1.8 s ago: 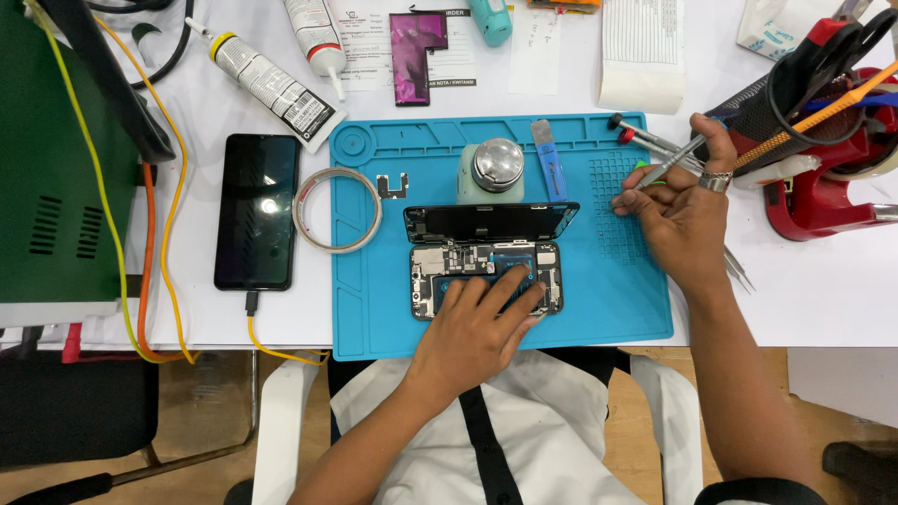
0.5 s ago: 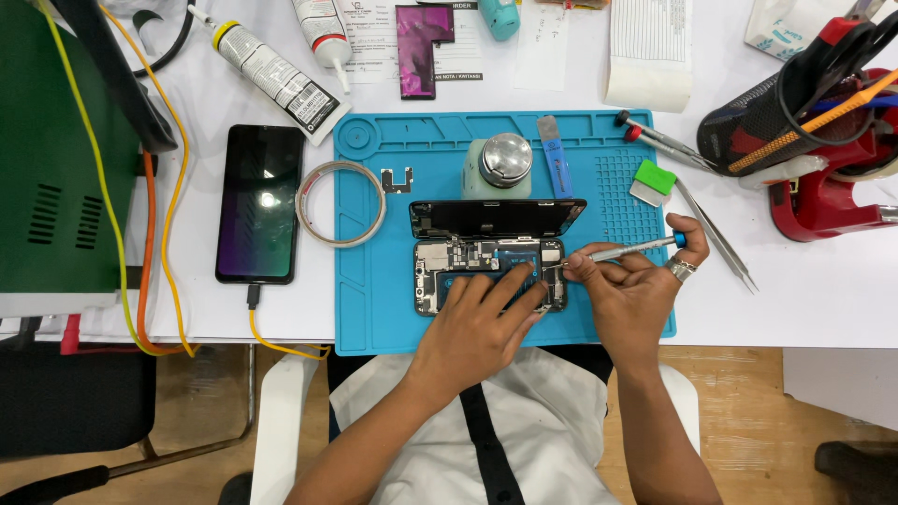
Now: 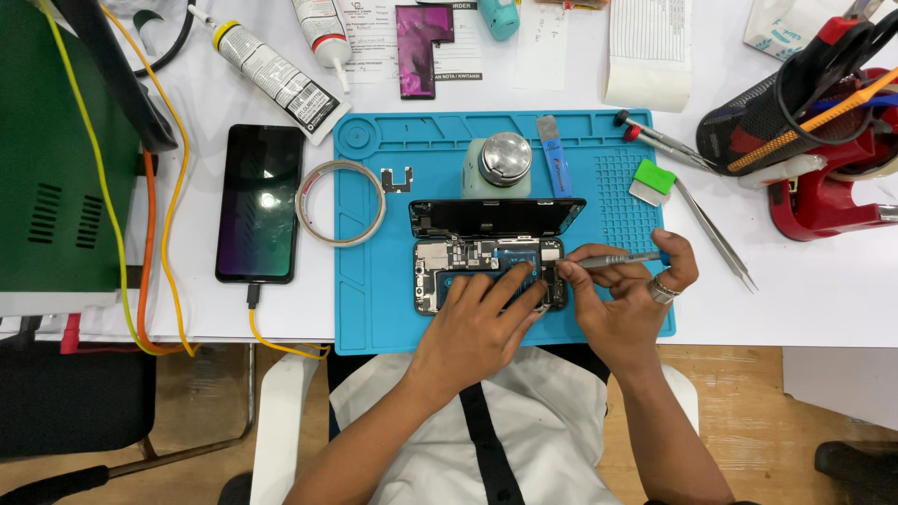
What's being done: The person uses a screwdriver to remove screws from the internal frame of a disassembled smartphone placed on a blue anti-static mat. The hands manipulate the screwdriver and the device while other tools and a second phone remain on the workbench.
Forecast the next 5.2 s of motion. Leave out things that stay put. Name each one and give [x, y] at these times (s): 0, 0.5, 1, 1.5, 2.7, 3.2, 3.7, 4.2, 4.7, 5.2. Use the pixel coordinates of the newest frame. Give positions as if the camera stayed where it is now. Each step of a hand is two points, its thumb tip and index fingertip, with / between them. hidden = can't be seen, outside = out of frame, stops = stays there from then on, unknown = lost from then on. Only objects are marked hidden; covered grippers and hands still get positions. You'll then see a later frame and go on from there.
silver precision screwdriver with blue cap: [610, 260] [605, 252] [565, 256] [558, 247] [707, 223] [690, 184] [687, 184] [688, 185] [640, 236] [626, 255]
right hand: [572, 261]/[656, 230] [570, 264]/[646, 222] [562, 268]/[545, 251] [548, 262]/[548, 241] [643, 220]/[701, 203] [639, 190]/[650, 187] [639, 192]/[728, 152] [638, 193]/[674, 168] [613, 235]/[703, 192] [592, 257]/[680, 218]

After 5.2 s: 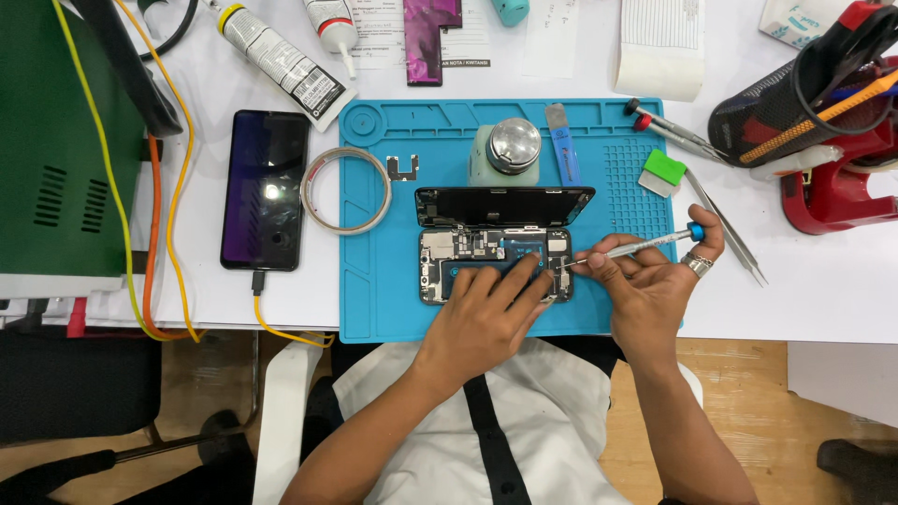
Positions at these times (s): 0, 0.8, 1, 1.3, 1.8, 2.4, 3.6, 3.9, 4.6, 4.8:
silver precision screwdriver with blue cap: [634, 247] [629, 250] [629, 250] [629, 251] [629, 248] [629, 248] [612, 262] [574, 273] [558, 267] [563, 268]
right hand: [599, 249]/[690, 209] [595, 252]/[692, 213] [594, 253]/[690, 213] [592, 252]/[692, 214] [593, 252]/[702, 217] [591, 251]/[698, 215] [575, 265]/[652, 236] [569, 275]/[593, 257] [562, 271]/[563, 248] [566, 267]/[566, 247]

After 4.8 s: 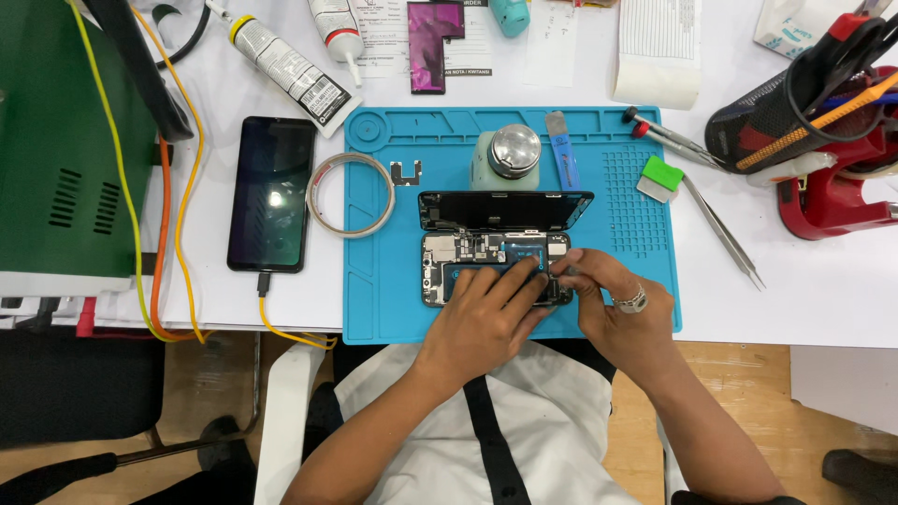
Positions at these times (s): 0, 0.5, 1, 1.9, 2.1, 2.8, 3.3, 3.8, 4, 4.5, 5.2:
silver precision screwdriver with blue cap: [561, 271] [591, 266] [619, 242] [572, 256] [566, 254] [631, 245] [629, 244] [619, 247] [582, 255] [616, 257] [634, 262]
right hand: [565, 270]/[564, 251] [570, 271]/[602, 243] [582, 249]/[586, 240] [563, 259]/[585, 234] [559, 256]/[587, 230] [595, 248]/[637, 226] [595, 250]/[701, 206] [591, 253]/[676, 216] [578, 259]/[616, 229] [586, 258]/[661, 233] [596, 265]/[588, 266]

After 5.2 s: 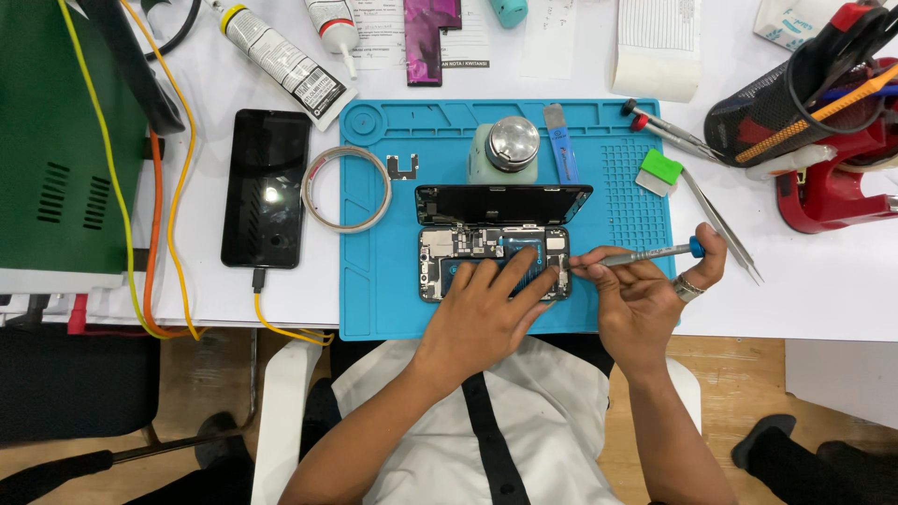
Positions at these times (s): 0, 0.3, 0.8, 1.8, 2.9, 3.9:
silver precision screwdriver with blue cap: [634, 257] [592, 268] [595, 266] [552, 226] [549, 235] [523, 237]
left hand: [549, 305]/[556, 267] [550, 304]/[555, 268] [550, 302]/[552, 270] [499, 287]/[491, 255] [500, 289]/[486, 253] [498, 288]/[483, 252]
right hand: [596, 259]/[588, 261] [583, 272]/[629, 248] [582, 268]/[623, 249] [523, 235]/[596, 193] [522, 243]/[596, 201] [509, 242]/[546, 205]

